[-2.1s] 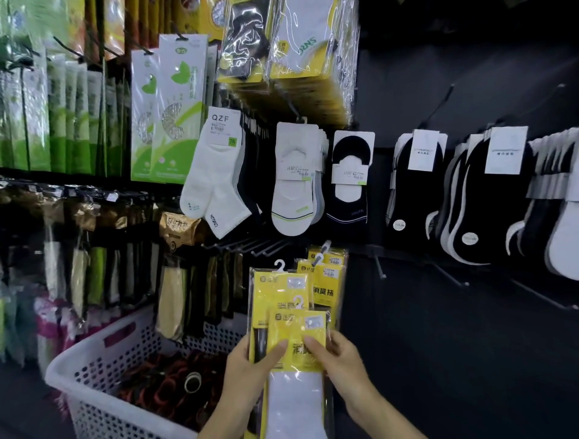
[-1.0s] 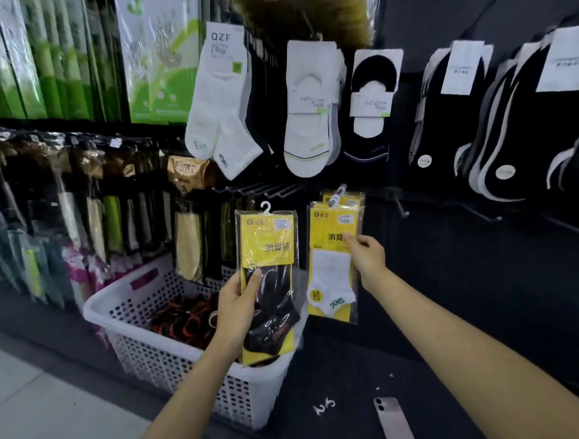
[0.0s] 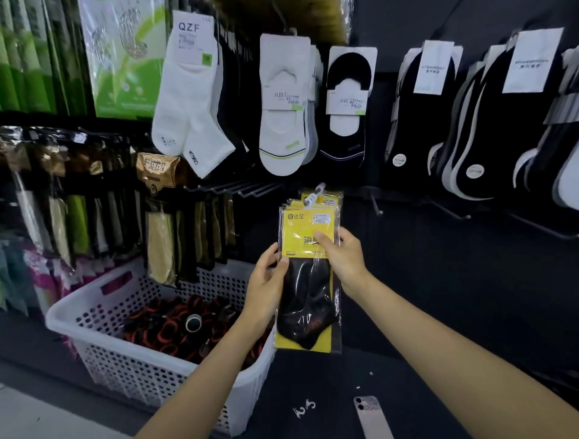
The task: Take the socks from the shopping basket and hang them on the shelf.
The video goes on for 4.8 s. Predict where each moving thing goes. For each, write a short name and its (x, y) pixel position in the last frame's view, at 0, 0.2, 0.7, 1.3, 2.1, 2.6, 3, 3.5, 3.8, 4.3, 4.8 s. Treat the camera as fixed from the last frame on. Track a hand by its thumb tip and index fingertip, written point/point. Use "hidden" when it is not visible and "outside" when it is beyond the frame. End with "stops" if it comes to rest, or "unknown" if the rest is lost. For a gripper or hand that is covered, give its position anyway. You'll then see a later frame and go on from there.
yellow pack of black socks with red logo: (308, 278) (306, 267) (315, 245) (314, 238) (314, 238) (314, 238) (314, 238) (314, 238) (314, 238) hidden hidden
yellow pack of grey socks: hidden hidden hidden hidden outside outside outside (371, 379) (348, 356) (324, 284) (311, 261)
yellow pack of black socks with red logo: hidden hidden hidden hidden hidden hidden hidden (325, 358) (296, 355) (235, 287) (240, 273)
left hand: (287, 256)/(279, 239) (291, 249)/(283, 234) (304, 230)/(292, 217) outside/(327, 416) outside outside outside (382, 392)/(363, 353) (306, 309)/(318, 327) (221, 247)/(206, 277) (223, 234)/(205, 264)
right hand: (317, 231)/(317, 227) (317, 230)/(317, 239) (326, 220)/(328, 233) outside outside outside outside (386, 344)/(393, 335) (365, 311)/(359, 302) (334, 242)/(328, 243) (323, 233)/(321, 238)

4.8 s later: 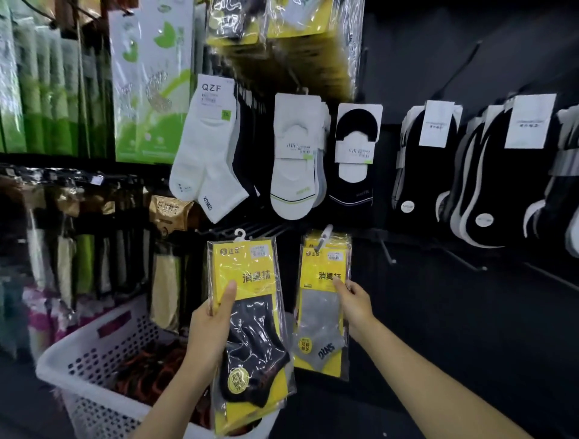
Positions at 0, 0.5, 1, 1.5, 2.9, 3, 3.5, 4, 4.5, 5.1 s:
yellow pack of grey socks: (321, 308) (333, 280) hidden hidden hidden hidden hidden hidden hidden hidden
yellow pack of black socks with red logo: (251, 324) (294, 356) (327, 354) (317, 324) hidden hidden hidden hidden hidden hidden
yellow pack of grey socks: hidden hidden (265, 354) (240, 338) (332, 351) (335, 332) (316, 308) (324, 288) hidden hidden
yellow pack of plain white socks: hidden hidden hidden hidden (274, 346) (262, 337) (245, 328) (273, 351) (316, 351) (316, 317)
yellow pack of white socks with green logo: hidden hidden hidden hidden hidden hidden hidden (248, 296) (262, 337) (238, 336)
left hand: (234, 282)/(214, 314) (284, 305)/(287, 314) (255, 297)/(242, 328) (227, 288)/(223, 311) (266, 290)/(274, 295) (254, 286)/(261, 298) (236, 276)/(242, 279) (273, 295)/(271, 294) (261, 282)/(265, 297) (238, 285)/(244, 288)
right hand: (333, 278)/(331, 282) (308, 316)/(314, 315) (341, 297)/(334, 289) (330, 277)/(326, 275) (350, 286)/(342, 284) (347, 274)/(340, 274) (334, 266)/(333, 275) (311, 299)/(312, 300) (337, 293)/(332, 296) (329, 271)/(327, 281)

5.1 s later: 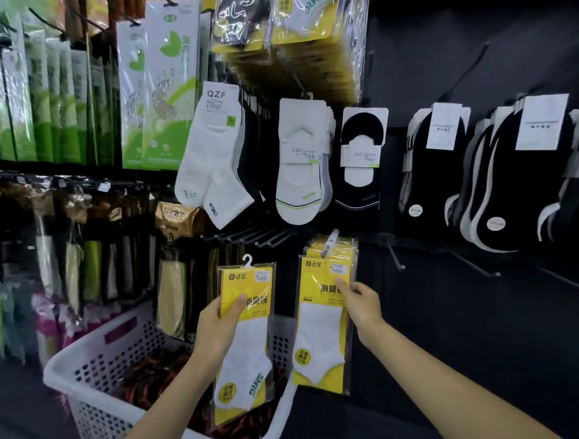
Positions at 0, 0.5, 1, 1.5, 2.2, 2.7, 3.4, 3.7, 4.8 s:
yellow pack of plain white socks: (323, 324) (324, 311) hidden hidden hidden hidden hidden hidden hidden
yellow pack of white socks with green logo: (244, 344) (273, 350) (339, 348) (323, 329) (323, 310) (323, 310) (323, 310) (323, 310) hidden
yellow pack of black socks with white logo: hidden hidden hidden hidden hidden outside outside outside (243, 331)
left hand: (244, 292)/(249, 295) (273, 299)/(281, 299) (318, 297)/(319, 292) (313, 293)/(301, 273) (347, 383)/(330, 355) outside outside outside (243, 291)/(228, 283)
right hand: (335, 277)/(334, 287) (347, 304)/(348, 310) (353, 295)/(347, 299) (338, 281)/(335, 295) (384, 360)/(383, 348) outside outside outside (343, 290)/(339, 286)

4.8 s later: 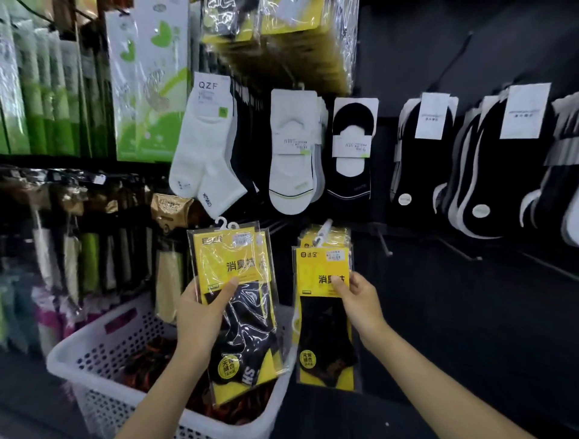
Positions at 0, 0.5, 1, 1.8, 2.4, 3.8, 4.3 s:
yellow pack of black socks with red logo: (326, 319) (321, 295) hidden hidden hidden hidden hidden
yellow pack of black socks with white logo: (237, 315) (242, 312) (279, 331) (251, 315) (293, 327) (314, 298) (314, 298)
yellow pack of black socks: hidden hidden (321, 333) (317, 315) (334, 273) hidden hidden
left hand: (237, 277)/(222, 270) (245, 275)/(233, 270) (278, 291)/(276, 281) (244, 276)/(244, 274) (291, 286)/(296, 285) (314, 364)/(299, 345) outside
right hand: (334, 276)/(329, 272) (339, 278)/(342, 284) (321, 280)/(313, 285) (334, 273)/(333, 276) (329, 280)/(318, 285) (383, 373)/(382, 371) outside

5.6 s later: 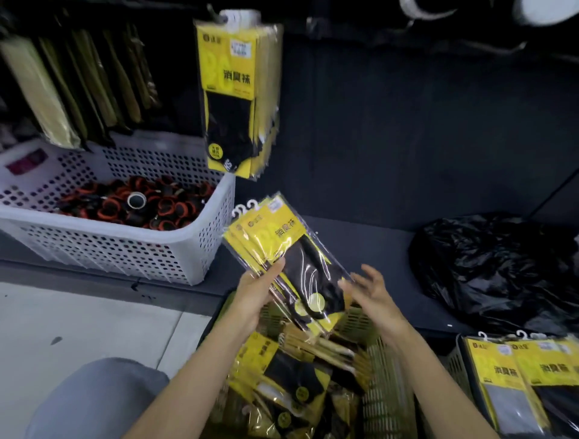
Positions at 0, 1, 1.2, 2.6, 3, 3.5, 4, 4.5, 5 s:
yellow pack of black socks: (297, 262) (249, 133) (236, 132) hidden hidden hidden hidden hidden hidden
yellow pack of black socks: hidden (172, 131) (156, 117) (259, 147) (247, 138) (228, 130) stops
yellow pack of black socks with small emblem: hidden (114, 104) (96, 84) (175, 144) (176, 143) (260, 166) (320, 167) (302, 164) (304, 152)
left hand: (285, 260)/(276, 260) (107, 63)/(95, 124) (84, 39)/(97, 104) (99, 40)/(86, 94) (106, 43)/(88, 91) (231, 74)/(230, 116) (297, 88)/(287, 64) (283, 83)/(265, 52) (296, 80)/(279, 53)
right hand: (340, 280)/(355, 264) (260, 79)/(257, 81) (244, 80)/(251, 91) (245, 47)/(236, 41) (237, 69)/(245, 77) (263, 68)/(262, 72) (338, 75)/(337, 78) (318, 73)/(318, 80) (320, 75)/(321, 95)

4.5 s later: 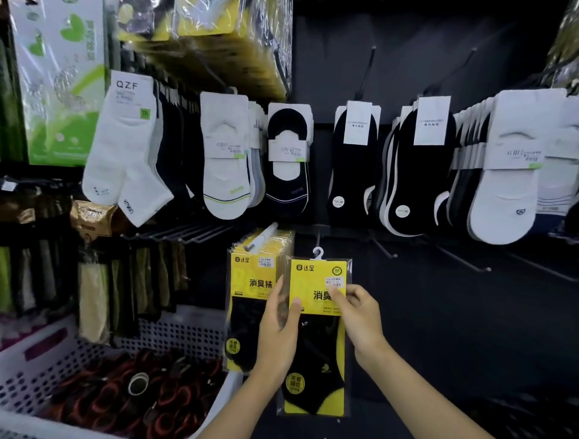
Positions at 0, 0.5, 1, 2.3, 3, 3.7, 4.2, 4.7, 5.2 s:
yellow pack of black socks with small emblem: (316, 337) (317, 321) (312, 300) (312, 300) (312, 300) (312, 300) hidden hidden hidden
yellow pack of black socks: hidden hidden hidden outside outside (340, 391) (332, 334) (319, 299) (319, 299)
yellow pack of black socks with red logo: hidden hidden hidden hidden hidden (274, 413) (245, 337) (272, 361) (326, 364)
yellow pack of plain white socks: hidden hidden hidden hidden hidden (238, 433) (204, 357) (232, 377) (269, 360)
left hand: (300, 298)/(285, 272) (309, 285)/(295, 263) (310, 360)/(288, 337) outside outside (265, 352)/(271, 351) (227, 291)/(227, 287) (255, 305)/(259, 302) (262, 296)/(265, 344)
right hand: (328, 286)/(329, 289) (329, 277)/(331, 291) (366, 376)/(363, 375) outside outside (358, 353)/(348, 358) (341, 301)/(335, 308) (336, 304)/(330, 307) (347, 307)/(339, 310)

